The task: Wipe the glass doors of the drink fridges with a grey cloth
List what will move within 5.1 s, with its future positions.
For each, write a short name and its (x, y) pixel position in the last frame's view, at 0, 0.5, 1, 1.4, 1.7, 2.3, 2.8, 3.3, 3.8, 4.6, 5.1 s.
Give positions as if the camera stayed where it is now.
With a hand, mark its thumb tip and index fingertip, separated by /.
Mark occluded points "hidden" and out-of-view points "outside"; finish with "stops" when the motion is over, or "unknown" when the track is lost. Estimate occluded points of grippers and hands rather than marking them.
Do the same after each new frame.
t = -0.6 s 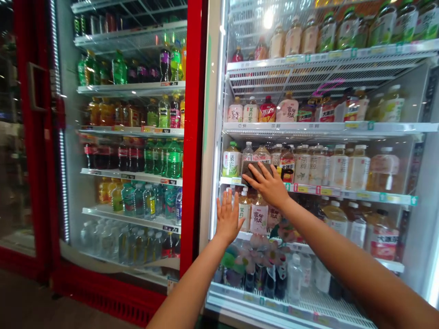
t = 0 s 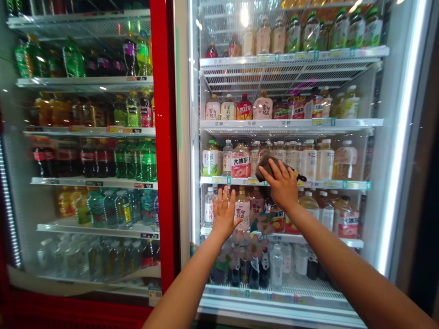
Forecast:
grey cloth: (272, 171) (286, 176) (302, 180) (321, 177) (329, 165) (361, 180) (382, 187) (406, 186) (410, 185) (368, 172) (356, 171)
left hand: (241, 218)/(234, 191) (249, 218)/(249, 193) (276, 218)/(278, 193) (286, 218)/(286, 189) (283, 215)/(285, 189) (281, 209)/(286, 187) (281, 205)/(288, 187) (281, 205)/(288, 186) (284, 204)/(290, 186) (281, 205)/(287, 187) (281, 210)/(286, 187)
right hand: (270, 183)/(259, 168) (284, 187)/(273, 172) (302, 190)/(293, 176) (319, 191)/(313, 173) (327, 184)/(323, 164) (355, 194)/(358, 173) (382, 201)/(380, 179) (403, 199)/(408, 179) (405, 196)/(412, 178) (375, 187)/(367, 167) (362, 184)/(353, 165)

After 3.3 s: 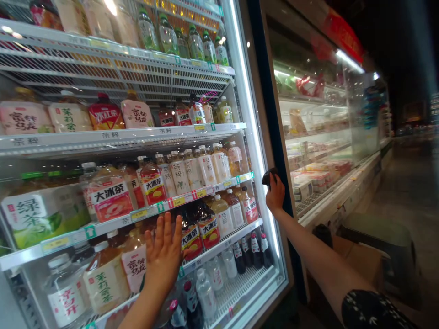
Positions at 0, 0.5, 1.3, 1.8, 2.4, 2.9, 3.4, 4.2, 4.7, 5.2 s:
grey cloth: (270, 177) (272, 175) (249, 174) (240, 176) (232, 165) (210, 169) (190, 177) (169, 186) (148, 189) (100, 190)
left hand: (184, 242)/(179, 220) (185, 240)/(179, 220) (184, 242)/(178, 221) (186, 247)/(179, 220) (188, 250)/(180, 221) (189, 251)/(180, 222) (188, 252)/(181, 222) (135, 298)/(122, 253) stops
right hand: (272, 187)/(270, 172) (272, 185)/(271, 170) (256, 184)/(246, 170) (246, 186)/(236, 172) (235, 180)/(228, 161) (214, 183)/(205, 167) (198, 191)/(184, 178) (178, 198)/(159, 189) (157, 202)/(137, 192) (116, 204)/(84, 193)

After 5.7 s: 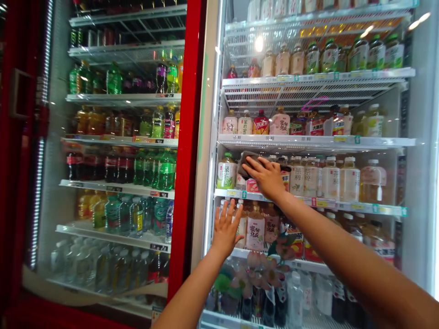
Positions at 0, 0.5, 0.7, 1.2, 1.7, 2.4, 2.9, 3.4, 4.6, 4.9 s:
grey cloth: (250, 165) (225, 179) (225, 167) (211, 168) (202, 188) (225, 150) (243, 155) (260, 160) (321, 145) (311, 155)
left hand: (243, 236)/(242, 206) (233, 238)/(232, 208) (234, 239)/(233, 207) (235, 240)/(232, 208) (235, 239)/(233, 209) (233, 239)/(232, 208) (230, 236)/(231, 206) (232, 231)/(234, 204) (291, 224)/(294, 193) (287, 223)/(293, 193)
right hand: (257, 175)/(244, 168) (227, 184)/(214, 180) (226, 175)/(214, 171) (210, 177)/(199, 173) (202, 192)/(192, 190) (225, 161)/(217, 150) (242, 164)/(234, 156) (256, 169)/(248, 158) (325, 162)/(312, 144) (323, 169)/(304, 155)

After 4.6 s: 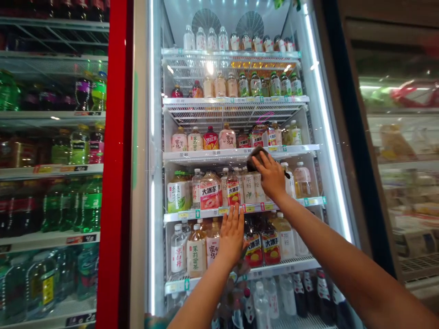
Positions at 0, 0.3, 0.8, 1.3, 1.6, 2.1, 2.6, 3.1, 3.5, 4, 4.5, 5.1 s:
grey cloth: (257, 160) (252, 169) (275, 166) (297, 155) (309, 165) (341, 156) (344, 152) (336, 152) (339, 144) (339, 149) (319, 148) (284, 161)
left hand: (246, 240)/(243, 208) (243, 240)/(243, 208) (255, 228)/(252, 200) (267, 223)/(269, 191) (270, 224)/(269, 191) (272, 222)/(269, 190) (272, 223)/(269, 190) (272, 221)/(268, 190) (273, 217)/(271, 190) (271, 219)/(267, 190) (271, 224)/(269, 190) (272, 228)/(269, 191)
right hand: (263, 175)/(251, 160) (263, 181)/(246, 171) (286, 179)/(270, 167) (303, 171)/(292, 153) (316, 179)/(307, 160) (345, 168)/(340, 153) (348, 165)/(344, 149) (341, 166)/(336, 150) (343, 157)/(340, 140) (338, 161)/(338, 147) (316, 158)/(317, 146) (287, 169)/(280, 160)

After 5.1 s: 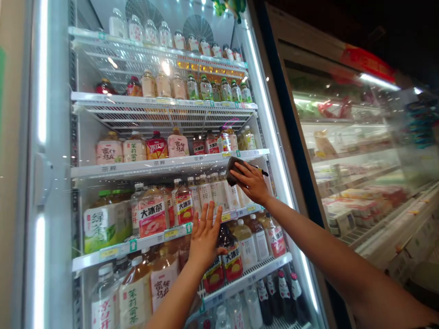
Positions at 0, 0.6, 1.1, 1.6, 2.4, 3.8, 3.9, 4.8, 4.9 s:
grey cloth: (236, 172) (232, 177) (218, 182) (198, 181) (100, 191) (26, 175) (25, 182) (134, 163) (118, 171)
left hand: (228, 249)/(221, 207) (225, 251)/(222, 209) (180, 265)/(181, 226) (148, 284)/(145, 235) (153, 299)/(149, 241) (149, 300)/(144, 245) (149, 302)/(145, 245) (151, 299)/(145, 240) (150, 295)/(145, 239)
right hand: (240, 180)/(232, 171) (233, 186)/(224, 176) (220, 193)/(211, 180) (206, 192)/(189, 180) (112, 202)/(84, 191) (39, 190)/(5, 185) (37, 194)/(4, 186) (141, 179)/(126, 160) (135, 183)/(111, 169)

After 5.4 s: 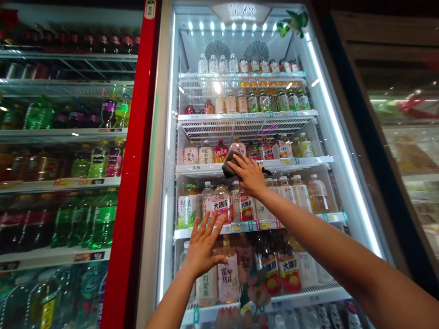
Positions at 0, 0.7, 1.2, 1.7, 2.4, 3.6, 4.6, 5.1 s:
grey cloth: (233, 164) (287, 159) (298, 156) (308, 153) (340, 146) (350, 144) (350, 143) (344, 133)
left hand: (229, 261)/(224, 218) (238, 235)/(239, 209) (292, 218)/(297, 188) (301, 225)/(304, 191) (301, 222)/(307, 192) (301, 223)/(306, 192) (308, 190)/(311, 168) (299, 183)/(303, 167)
right hand: (240, 176)/(229, 163) (289, 172)/(282, 154) (304, 167)/(295, 151) (318, 167)/(306, 149) (345, 160)/(337, 141) (355, 163)/(349, 142) (355, 153)/(349, 138) (349, 150)/(346, 130)

